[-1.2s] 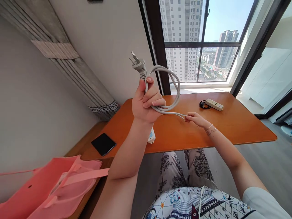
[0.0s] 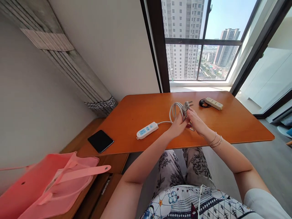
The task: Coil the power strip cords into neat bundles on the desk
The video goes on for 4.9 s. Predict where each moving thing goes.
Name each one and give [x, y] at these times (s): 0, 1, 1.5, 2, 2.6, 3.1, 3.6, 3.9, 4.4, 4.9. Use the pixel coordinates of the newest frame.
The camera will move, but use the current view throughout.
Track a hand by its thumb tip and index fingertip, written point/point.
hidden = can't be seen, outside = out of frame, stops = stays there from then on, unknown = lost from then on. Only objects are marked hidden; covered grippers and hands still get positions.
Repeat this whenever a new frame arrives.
white and blue power strip with grey cord: [147, 130] [181, 121] [199, 119] [186, 130] [172, 145] [173, 131] [172, 132] [170, 134] [174, 135] [174, 135]
left hand: [193, 118]/[190, 110] [124, 87]/[133, 90] [190, 126]/[191, 122] [186, 112]/[186, 108] [179, 120]/[180, 117] [183, 115]/[181, 111] [182, 114]/[181, 108] [181, 117]/[186, 110] [186, 118]/[183, 109] [183, 108]/[177, 108]

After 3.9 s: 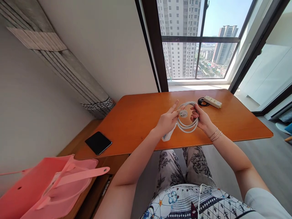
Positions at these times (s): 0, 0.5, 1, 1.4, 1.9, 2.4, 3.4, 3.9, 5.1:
white and blue power strip with grey cord: [168, 134] [172, 136] [172, 135] [176, 135] [183, 135] [182, 137] [186, 133] [187, 136] [184, 141]
left hand: [180, 116]/[185, 110] [184, 118]/[182, 108] [181, 108]/[175, 107] [186, 110]/[177, 108] [182, 109]/[182, 105] [184, 109]/[183, 103] [175, 106]/[176, 106] [172, 104]/[174, 107] [181, 111]/[176, 111]
right hand: [194, 101]/[192, 109] [193, 103]/[190, 111] [188, 111]/[185, 115] [193, 106]/[187, 113] [197, 103]/[192, 111] [194, 100]/[192, 104] [194, 102]/[192, 110] [196, 118]/[189, 110] [193, 114]/[190, 121]

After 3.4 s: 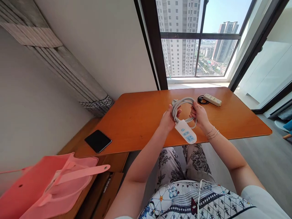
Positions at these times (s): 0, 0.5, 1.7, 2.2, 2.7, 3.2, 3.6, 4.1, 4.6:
white and blue power strip with grey cord: [186, 131] [187, 134] [183, 139] [191, 137] [213, 132] [210, 123] [213, 115] [206, 116] [201, 114]
left hand: [174, 104]/[176, 104] [171, 102]/[173, 105] [180, 109]/[175, 109] [180, 109]/[178, 109] [194, 121]/[190, 119] [197, 119]/[194, 116] [199, 121]/[197, 116] stops
right hand: [193, 100]/[192, 108] [195, 116]/[188, 108] [193, 112]/[189, 119] [198, 105]/[195, 114] [201, 111]/[199, 114] [208, 128]/[208, 116] [214, 119]/[204, 117] [210, 116]/[204, 110] [203, 119]/[201, 113]

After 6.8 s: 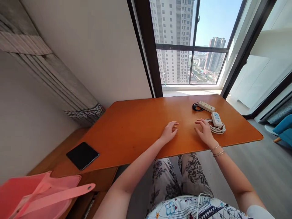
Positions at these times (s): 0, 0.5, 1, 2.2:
left hand: [176, 129]/[178, 125] [158, 130]/[157, 126] stops
right hand: [196, 127]/[195, 123] [176, 141]/[175, 132] [176, 140]/[175, 133] [214, 132]/[215, 126]

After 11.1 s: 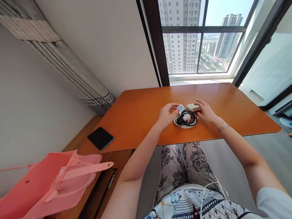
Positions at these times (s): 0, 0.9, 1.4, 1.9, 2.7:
beige power strip with black cord: [193, 107] [215, 95] [226, 99] [208, 98] [205, 104]
left hand: [180, 109]/[179, 106] [127, 108]/[125, 105] [136, 120]/[136, 117] [174, 121]/[172, 116] [170, 85]/[170, 92]
right hand: [198, 112]/[193, 104] [220, 98]/[221, 92] [230, 101]/[231, 97] [211, 101]/[211, 97] [166, 111]/[169, 114]

